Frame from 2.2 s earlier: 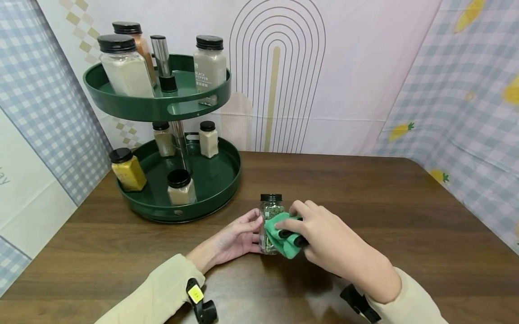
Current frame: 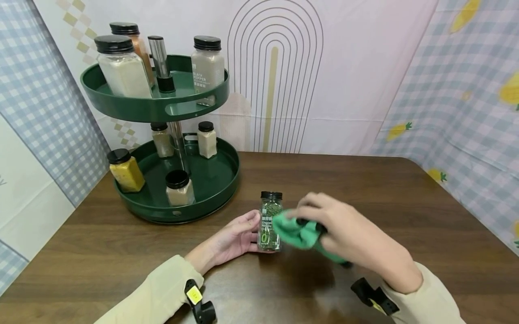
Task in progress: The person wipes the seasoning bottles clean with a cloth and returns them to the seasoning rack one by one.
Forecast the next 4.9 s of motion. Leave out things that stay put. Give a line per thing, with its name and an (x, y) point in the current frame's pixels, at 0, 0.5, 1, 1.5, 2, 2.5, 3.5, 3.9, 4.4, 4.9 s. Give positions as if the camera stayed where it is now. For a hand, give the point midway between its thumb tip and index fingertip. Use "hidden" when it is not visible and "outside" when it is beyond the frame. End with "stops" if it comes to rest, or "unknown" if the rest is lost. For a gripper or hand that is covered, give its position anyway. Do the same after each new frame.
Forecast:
glass jar of green herbs with black lid: (270, 221) (270, 226) (268, 216) (261, 214) (272, 231) (268, 232) (271, 219) stops
green cleaning cloth with black trim: (302, 234) (288, 223) (283, 249) (299, 239) (291, 218) (283, 228) (292, 255) (303, 210) (290, 233) (291, 256)
right hand: (307, 224) (299, 217) (292, 243) (304, 226) (301, 207) (292, 222) (300, 242) (310, 200) (295, 223) (297, 242)

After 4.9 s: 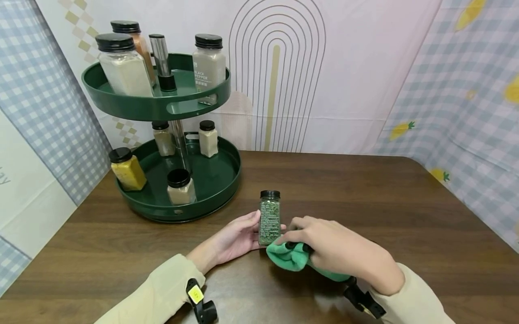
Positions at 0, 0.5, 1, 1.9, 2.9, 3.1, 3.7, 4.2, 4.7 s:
green cleaning cloth with black trim: (292, 256) (298, 220) (285, 247) (301, 210) (286, 247) (296, 264) (294, 221) (287, 235) (297, 266)
right hand: (298, 241) (302, 207) (294, 240) (308, 201) (291, 239) (298, 247) (297, 206) (289, 223) (301, 252)

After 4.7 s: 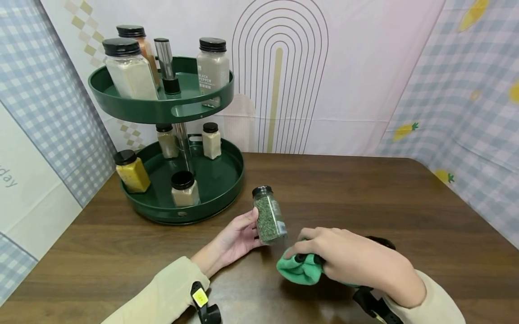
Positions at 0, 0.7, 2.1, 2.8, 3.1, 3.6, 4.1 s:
glass jar of green herbs with black lid: (268, 216) (280, 250) (270, 226) (278, 234) (278, 233) (279, 231) (275, 233)
green cleaning cloth with black trim: (302, 268) (296, 223) (303, 219) (310, 221) (309, 222) (323, 226) (304, 225)
left hand: (267, 208) (277, 232) (276, 222) (278, 233) stops
right hand: (305, 254) (298, 208) (306, 208) (312, 206) (309, 210) (328, 215) (307, 215)

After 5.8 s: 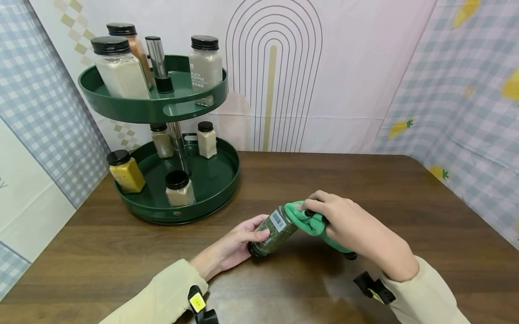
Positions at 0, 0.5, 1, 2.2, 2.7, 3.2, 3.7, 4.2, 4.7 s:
glass jar of green herbs with black lid: (272, 231) (275, 229) (269, 230) (271, 228) (268, 221) (273, 224) (269, 229) (266, 219) (271, 220)
green cleaning cloth with black trim: (311, 221) (316, 207) (305, 222) (303, 222) (309, 224) (320, 212) (300, 223) (302, 230) (320, 210)
left hand: (277, 227) (277, 225) (276, 222) (275, 219) (270, 213) (273, 217) (271, 221) (264, 211) (269, 214)
right hand: (313, 214) (317, 197) (307, 211) (303, 203) (310, 212) (321, 200) (296, 210) (304, 224) (319, 198)

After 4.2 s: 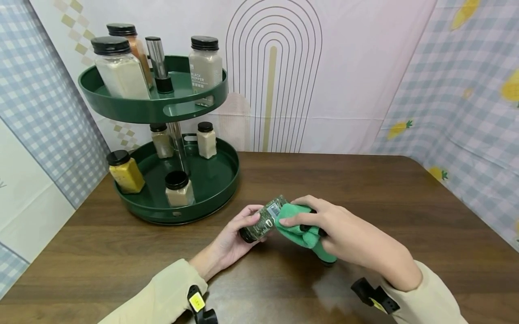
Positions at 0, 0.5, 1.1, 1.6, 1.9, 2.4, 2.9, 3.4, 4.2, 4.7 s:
glass jar of green herbs with black lid: (265, 220) (270, 221) (264, 216) (268, 215) (256, 207) (223, 174) (215, 170) (202, 170) (196, 180) (193, 183)
green cleaning cloth with black trim: (302, 230) (319, 210) (310, 229) (311, 226) (322, 235) (335, 231) stops
left hand: (263, 212) (268, 214) (260, 209) (262, 207) (254, 193) (222, 161) (213, 157) (204, 156) (203, 164) (198, 170)
right hand: (304, 225) (319, 198) (310, 218) (309, 220) (297, 222) (248, 187) (232, 198) (222, 205) (220, 210) (215, 221)

